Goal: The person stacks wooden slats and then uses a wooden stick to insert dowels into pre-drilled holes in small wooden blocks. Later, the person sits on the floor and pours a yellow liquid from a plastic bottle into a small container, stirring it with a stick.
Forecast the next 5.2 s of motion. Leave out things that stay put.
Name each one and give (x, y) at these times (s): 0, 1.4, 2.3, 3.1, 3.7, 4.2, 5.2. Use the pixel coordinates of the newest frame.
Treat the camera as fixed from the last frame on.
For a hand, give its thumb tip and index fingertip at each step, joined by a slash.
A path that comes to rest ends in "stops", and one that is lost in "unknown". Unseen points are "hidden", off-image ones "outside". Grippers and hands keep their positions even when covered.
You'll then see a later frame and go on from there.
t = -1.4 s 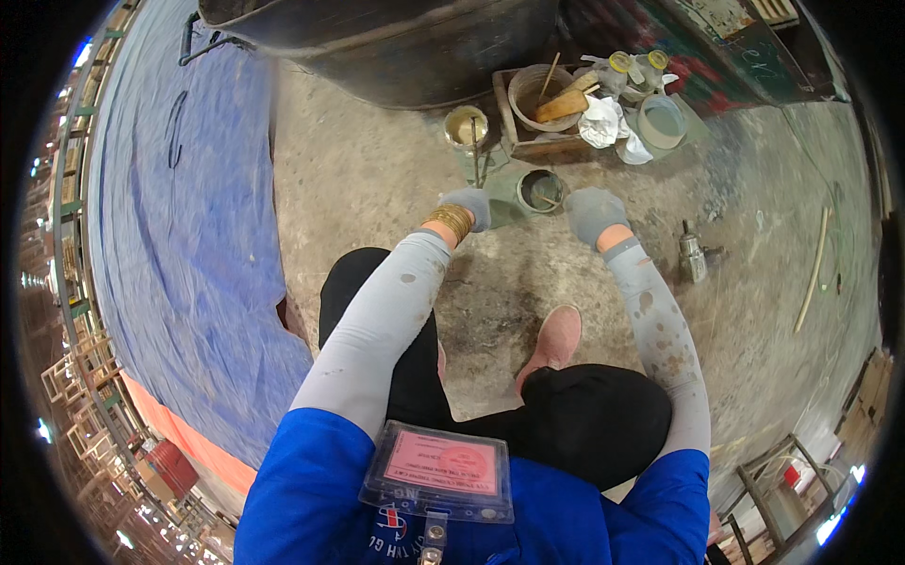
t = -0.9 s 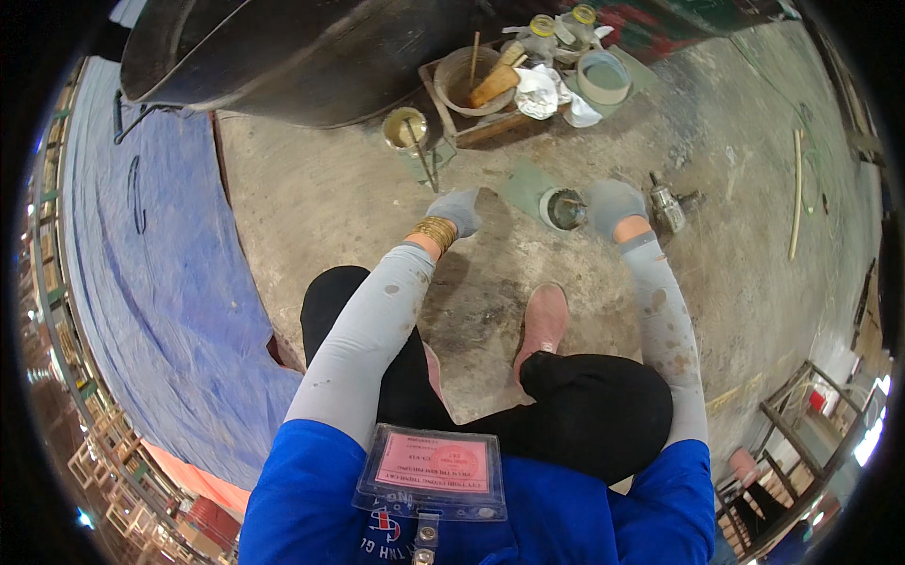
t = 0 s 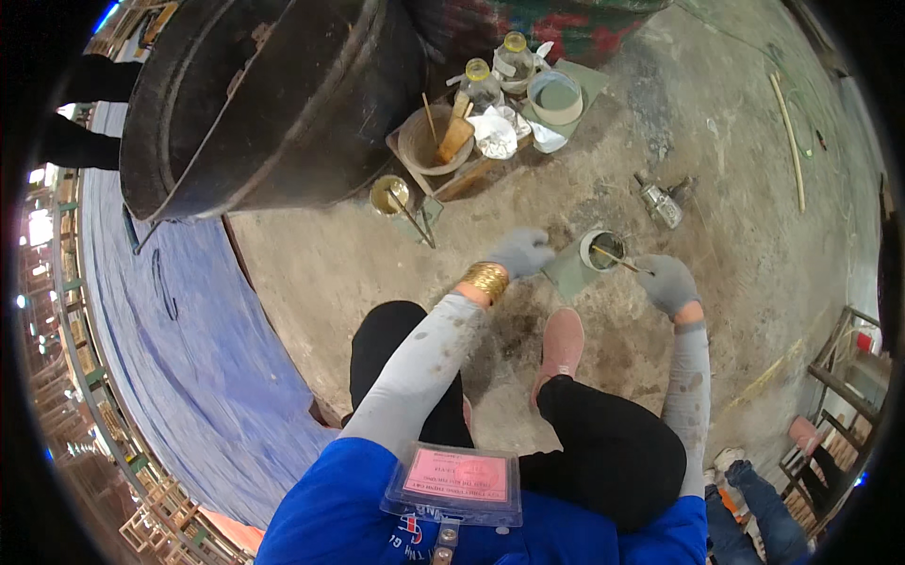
plastic bottle of yellow liquid with white rag tied on: (513, 64) (495, 64) (627, 106) (654, 266) (645, 260) stops
thin wooden stirring stick: (619, 260) (684, 233) (736, 158) (703, 238) hidden hidden hidden
left hand: (551, 253)/(545, 247) (495, 79)/(505, 55) (599, 38)/(610, 37) (516, 268)/(501, 243) stops
right hand: (642, 271)/(639, 264) (673, 279)/(670, 271) (676, 225)/(708, 177) (658, 285)/(689, 260) (647, 273)/(673, 251) (651, 270)/(675, 251) (653, 266)/(675, 251)

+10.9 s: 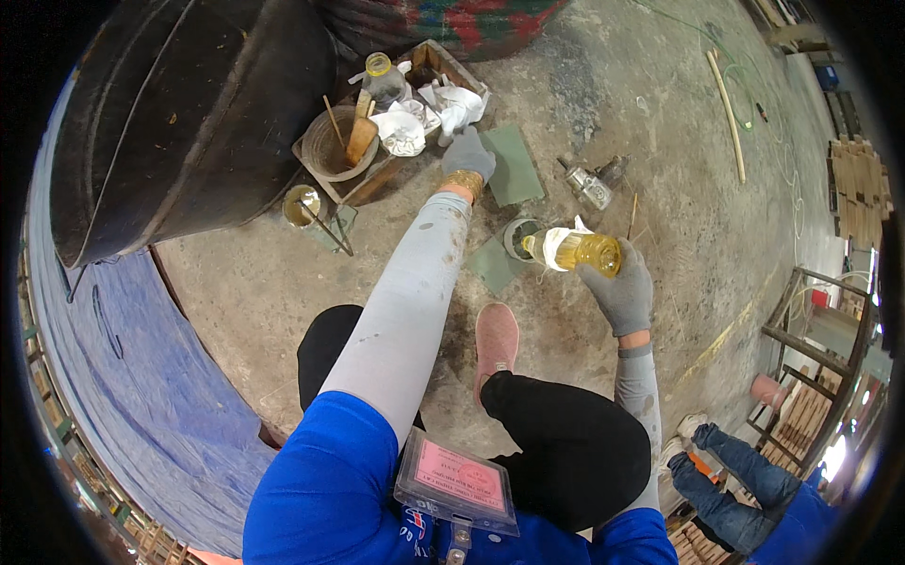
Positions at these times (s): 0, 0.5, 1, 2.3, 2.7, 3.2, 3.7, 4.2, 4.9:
large green sandpaper sheet: (512, 165) (477, 54) (451, 65) stops
left hand: (491, 152)/(471, 133) (457, 88)/(458, 80) (472, 149)/(480, 147) (437, 240)/(430, 224) (436, 238)/(428, 227) (430, 237)/(422, 229) (430, 238)/(422, 227) (428, 238)/(420, 229) (423, 239)/(417, 230)

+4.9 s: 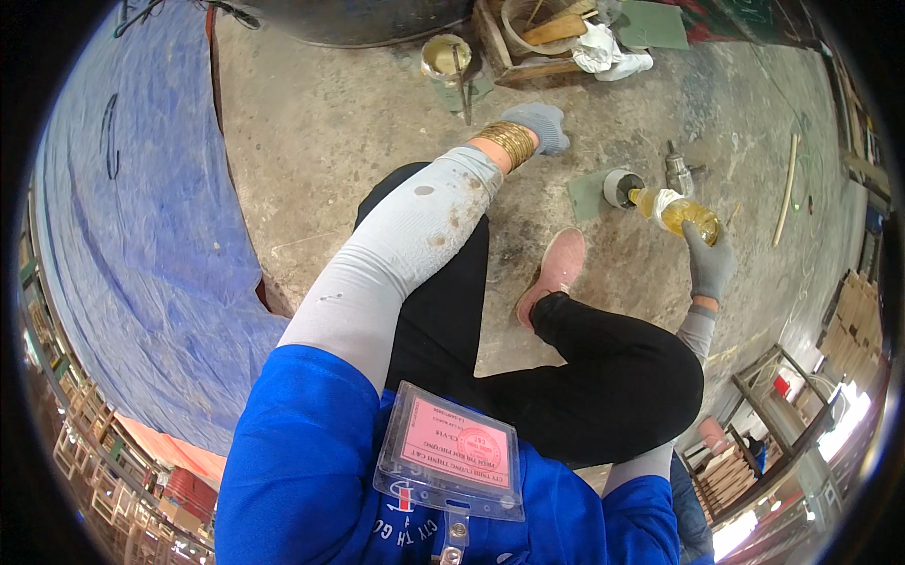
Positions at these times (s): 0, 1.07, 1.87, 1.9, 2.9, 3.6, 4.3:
left hand: (562, 141)/(550, 132) (561, 139)/(545, 130) (557, 136)/(542, 126) (557, 136)/(542, 126) (548, 145)/(539, 126) (587, 159)/(588, 123) (685, 227)/(696, 195)

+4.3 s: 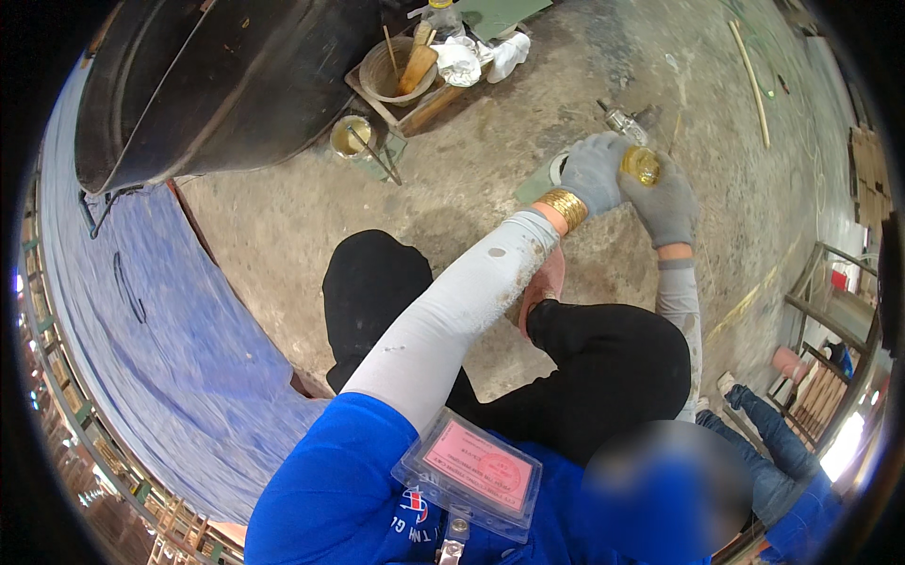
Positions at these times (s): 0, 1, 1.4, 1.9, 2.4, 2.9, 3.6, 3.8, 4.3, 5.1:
plastic bottle of yellow liquid with white rag tied on: (632, 165) (600, 135) (582, 121) (591, 121) (631, 140) stops
thin wooden stirring stick: (676, 130) (675, 176) (631, 184) (607, 206) stops
left hand: (634, 183)/(631, 144) (620, 151)/(602, 109) (601, 132)/(582, 98) (607, 124)/(590, 94) (646, 162)/(630, 121) stops
right hand: (624, 175)/(658, 155) (664, 218)/(672, 195) (636, 236)/(635, 223) (615, 243)/(613, 237) stops

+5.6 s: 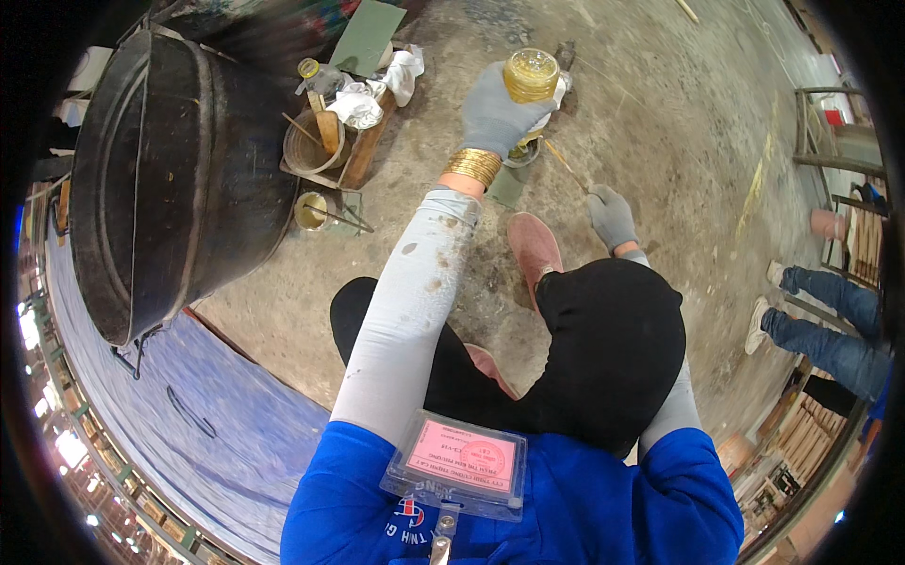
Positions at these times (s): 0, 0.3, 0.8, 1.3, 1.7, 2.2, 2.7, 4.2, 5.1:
plastic bottle of yellow liquid with white rag tied on: (532, 89) (527, 89) (531, 87) (522, 84) (496, 83) (470, 105) (487, 104) (494, 100) (485, 97)
left hand: (554, 101)/(518, 72) (550, 98)/(517, 71) (558, 99)/(523, 75) (549, 92)/(520, 70) (510, 75)/(480, 65) (462, 86)/(436, 84) (500, 95)/(461, 87) (512, 93)/(476, 82) (498, 88)/(460, 80)
right hand: (590, 195)/(588, 190) (585, 197)/(585, 192) (587, 198)/(587, 193) (586, 199)/(585, 196) (582, 199)/(579, 199) (572, 200)/(567, 202) (571, 197)/(565, 202) (567, 201)/(564, 202) (563, 204)/(560, 203)

